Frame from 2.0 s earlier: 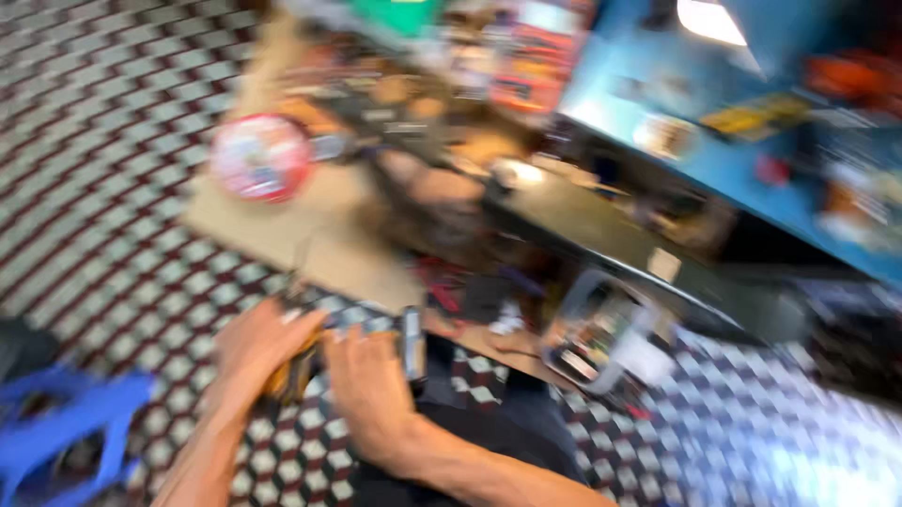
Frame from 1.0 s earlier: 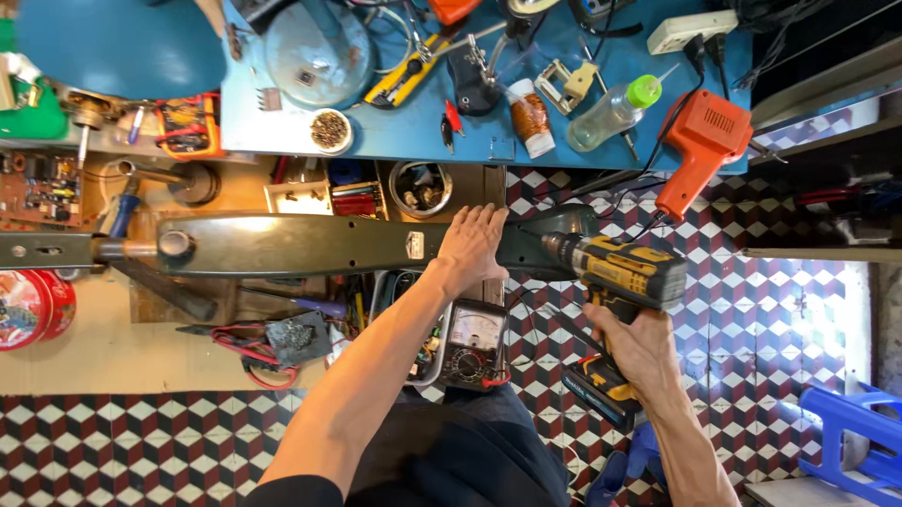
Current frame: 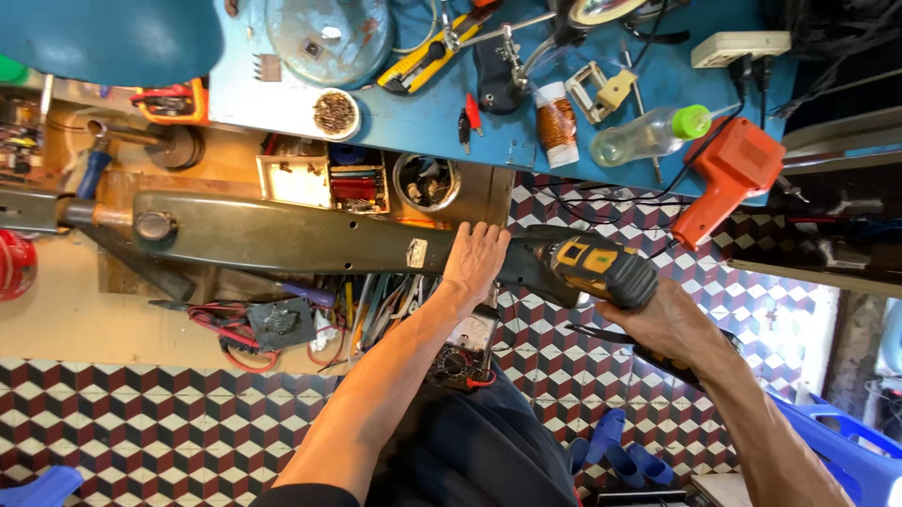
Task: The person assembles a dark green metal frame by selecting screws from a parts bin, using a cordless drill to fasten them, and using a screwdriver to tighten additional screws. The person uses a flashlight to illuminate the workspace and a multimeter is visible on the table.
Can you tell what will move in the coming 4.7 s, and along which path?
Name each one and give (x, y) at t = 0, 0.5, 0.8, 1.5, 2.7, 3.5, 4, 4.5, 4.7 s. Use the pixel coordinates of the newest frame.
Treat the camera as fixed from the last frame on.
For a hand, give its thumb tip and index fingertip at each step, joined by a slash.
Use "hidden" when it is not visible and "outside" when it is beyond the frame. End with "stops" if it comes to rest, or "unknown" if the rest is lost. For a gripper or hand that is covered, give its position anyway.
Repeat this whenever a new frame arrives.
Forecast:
yellow and black cordless drill: (603, 275) (619, 273) (611, 277) (613, 296) (619, 294) (609, 281) (611, 288) (609, 286) (620, 288)
left hand: (483, 270)/(500, 239) (489, 265)/(501, 235) (487, 267)/(502, 232) (489, 265)/(504, 232) (491, 261)/(506, 226) stops
right hand: (596, 312)/(603, 290) (596, 299)/(592, 292) (596, 308)/(594, 292) (602, 330)/(606, 303) (614, 328)/(594, 247) (610, 326)/(592, 243) (596, 319)/(600, 265) (597, 327)/(593, 249) (608, 321)/(604, 272)

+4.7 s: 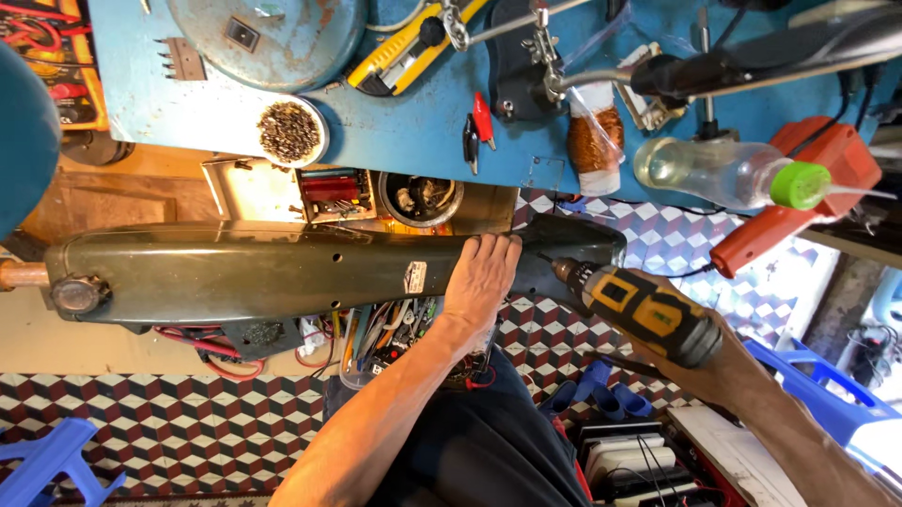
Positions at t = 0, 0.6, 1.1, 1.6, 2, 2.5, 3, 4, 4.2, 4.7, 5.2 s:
yellow and black cordless drill: (645, 313) (624, 300) (680, 294) (511, 369) (190, 488) (175, 400) (163, 364) (125, 355) stops
purple-handled screwdriver: (285, 291) (285, 291) (285, 291) (285, 291) (285, 291) (285, 291) (281, 302) (576, 286) (553, 258) (566, 247) (549, 256)
long dark green metal frame: (341, 270) (325, 263) (329, 251) (326, 290) (326, 290) (326, 290) (326, 290) (326, 290) (316, 266) (329, 240) (328, 246)
left hand: (492, 274)/(511, 231) (487, 267)/(501, 234) (465, 282)/(483, 234) (328, 346)/(290, 298) outside (72, 466)/(100, 439) (64, 401)/(80, 389) (367, 416)/(344, 371) (479, 339)/(488, 270) (494, 302)/(498, 255) (492, 286)/(500, 253)
right hand: (629, 350)/(627, 292) (622, 352)/(620, 272) (664, 362)/(672, 333) (464, 464)/(464, 432) outside (210, 431)/(189, 409) (256, 367)/(248, 349) (563, 351)/(568, 323) (566, 322)/(551, 296) (557, 296)/(556, 278) (570, 312)/(566, 298)

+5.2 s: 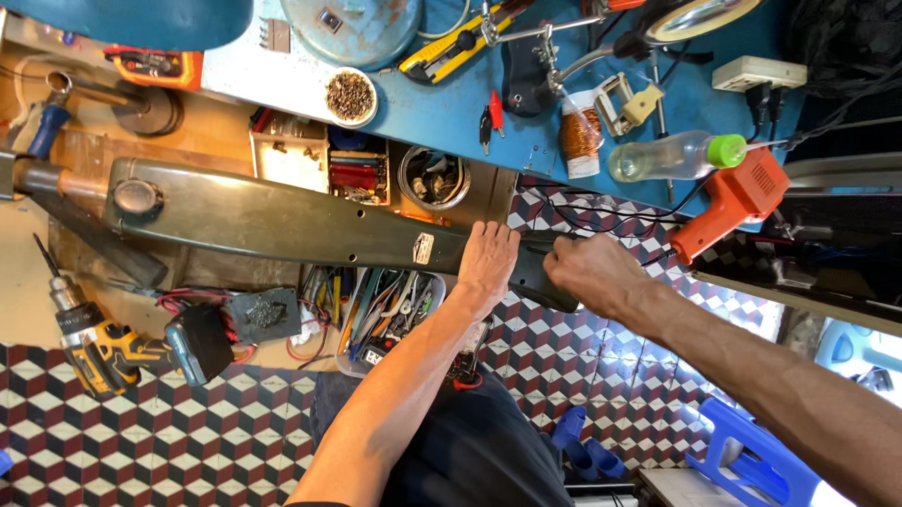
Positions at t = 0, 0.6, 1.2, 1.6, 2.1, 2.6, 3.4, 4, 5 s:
purple-handled screwdriver: (547, 252) (553, 250) (571, 258) (561, 256) (564, 260) (571, 267) (575, 267) (577, 270) (616, 335)
long dark green metal frame: (359, 234) (361, 230) (361, 233) (366, 233) (363, 239) (366, 240) (363, 242) (366, 243) (353, 253)
left hand: (501, 271)/(511, 241) (500, 267)/(509, 243) (498, 268)/(508, 242) (500, 277)/(511, 246) (498, 274)/(510, 241) (501, 272)/(512, 243) (504, 269)/(512, 242) (506, 269)/(513, 243) (507, 292)/(514, 243)
right hand: (573, 274)/(569, 264) (571, 270)/(570, 261) (568, 263)/(570, 252) (593, 282)/(563, 252) (585, 279)/(566, 254) (580, 277)/(574, 260) (569, 277)/(575, 265) (571, 277)/(576, 270) (616, 345)/(610, 338)

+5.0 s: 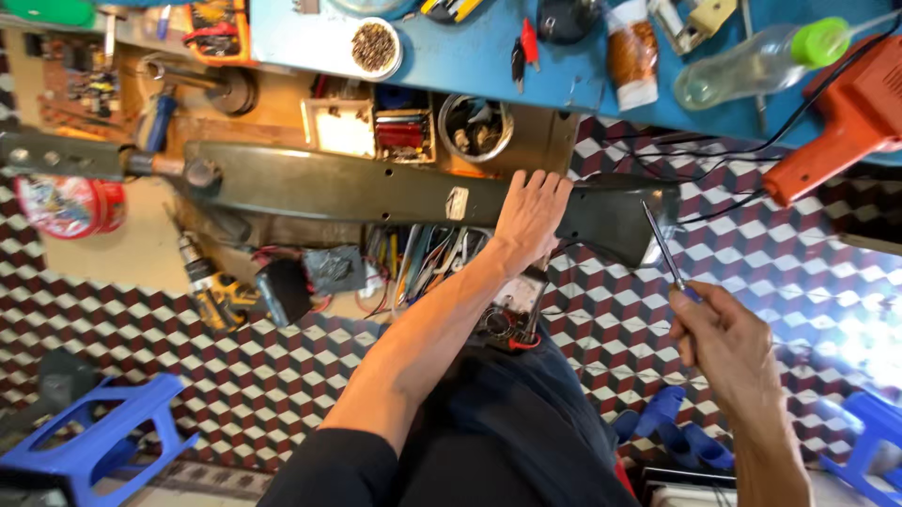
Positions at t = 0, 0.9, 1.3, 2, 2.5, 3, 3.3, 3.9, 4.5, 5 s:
purple-handled screwdriver: (684, 286) (487, 397) (448, 395) (433, 399) (415, 345) (414, 364) (412, 376) (412, 342) (424, 360) (432, 391)
long dark green metal frame: (402, 194) (416, 214) (388, 202) stops
left hand: (561, 237)/(569, 182) (409, 246)/(420, 190) (409, 309)/(408, 308) (392, 291)/(394, 285) (387, 304)/(394, 282) (402, 302)/(405, 289) (407, 300)/(408, 293) (401, 289)/(395, 255) (389, 313)/(391, 300) (408, 318)/(412, 309)
right hand: (675, 294)/(675, 289) (475, 403)/(490, 383) (440, 400)/(455, 377) (426, 401)/(442, 384) (410, 353)/(422, 334) (409, 367)/(424, 350) (404, 374)/(421, 358) (408, 344)/(422, 326) (419, 363)/(432, 350) (425, 396)/(438, 376)

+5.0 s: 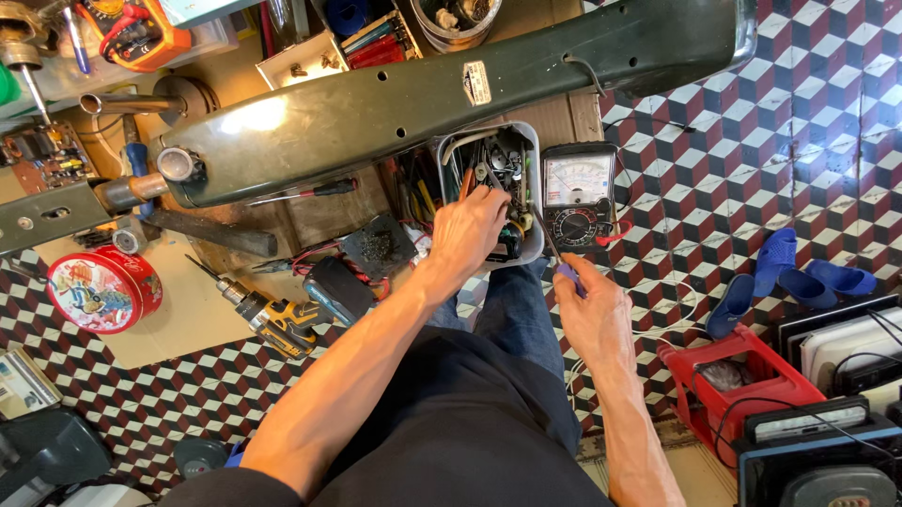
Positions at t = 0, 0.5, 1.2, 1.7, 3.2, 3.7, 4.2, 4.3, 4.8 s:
purple-handled screwdriver: (567, 272) (568, 279) (571, 297) (644, 282) (569, 131) (418, 246) (409, 220) stops
black and gold flashlight: (505, 245) (505, 245) (505, 245) (505, 245) (458, 285) (380, 350) (547, 236) (572, 235) (568, 226)
left hand: (503, 211)/(504, 201) (496, 183)/(502, 172) (503, 189)/(513, 185) (480, 187)/(482, 173) (435, 297)/(449, 275) (371, 373)/(376, 343) (560, 274)/(542, 246) (562, 274)/(544, 248) (499, 215)/(488, 199)
right hand: (563, 276)/(565, 257) (563, 285)/(567, 264) (560, 299)/(566, 269) (635, 298)/(635, 267) (565, 151)/(561, 125) (398, 254)/(404, 242) (553, 228)/(562, 212) (572, 229)/(587, 200) (559, 229)/(580, 179)

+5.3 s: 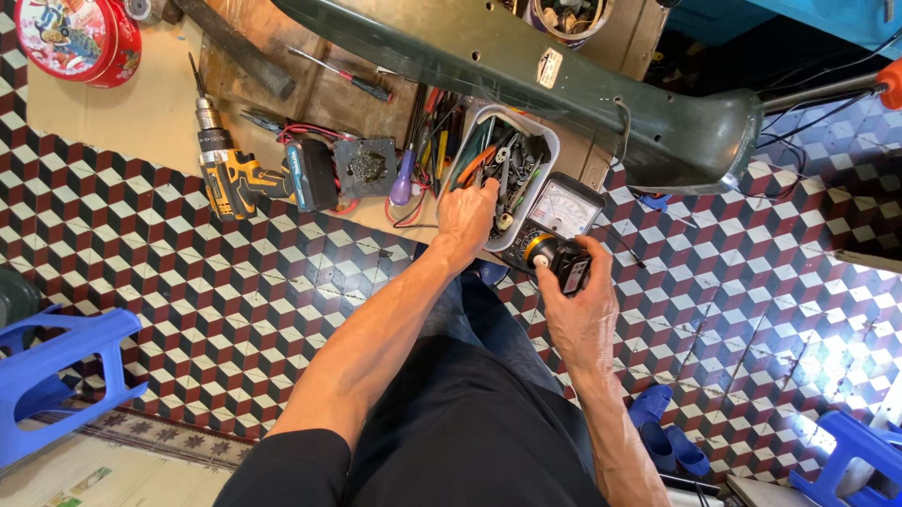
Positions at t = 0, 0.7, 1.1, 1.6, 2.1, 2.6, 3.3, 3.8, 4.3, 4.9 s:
black and gold flashlight: (558, 261) (568, 261) (562, 257) (565, 258) (584, 265) (579, 259) (367, 158) (305, 102) (305, 102) hidden
long dark green metal frame: (507, 54) (507, 54) (507, 54) (507, 54) (507, 54) (507, 54) (507, 54) (507, 54) (507, 54) (512, 87)
small screw: hidden hidden hidden hidden hidden hidden (245, 163) (267, 110) (351, 78) outside
left hand: (483, 202)/(486, 197) (488, 197)/(482, 197) (478, 201)/(471, 201) (513, 197)/(514, 199) (494, 192)/(491, 194) (487, 195)/(483, 190) (226, 177)/(241, 163) (230, 93)/(255, 101) (333, 73)/(362, 97) (434, 52)/outside
right hand: (541, 263)/(581, 236) (550, 267)/(583, 242) (546, 260)/(583, 235) (549, 261)/(585, 239) (568, 266)/(604, 246) (563, 261)/(602, 241) (367, 175)/(363, 119) (258, 135)/(281, 95) (344, 76)/(354, 59) (490, 11)/outside

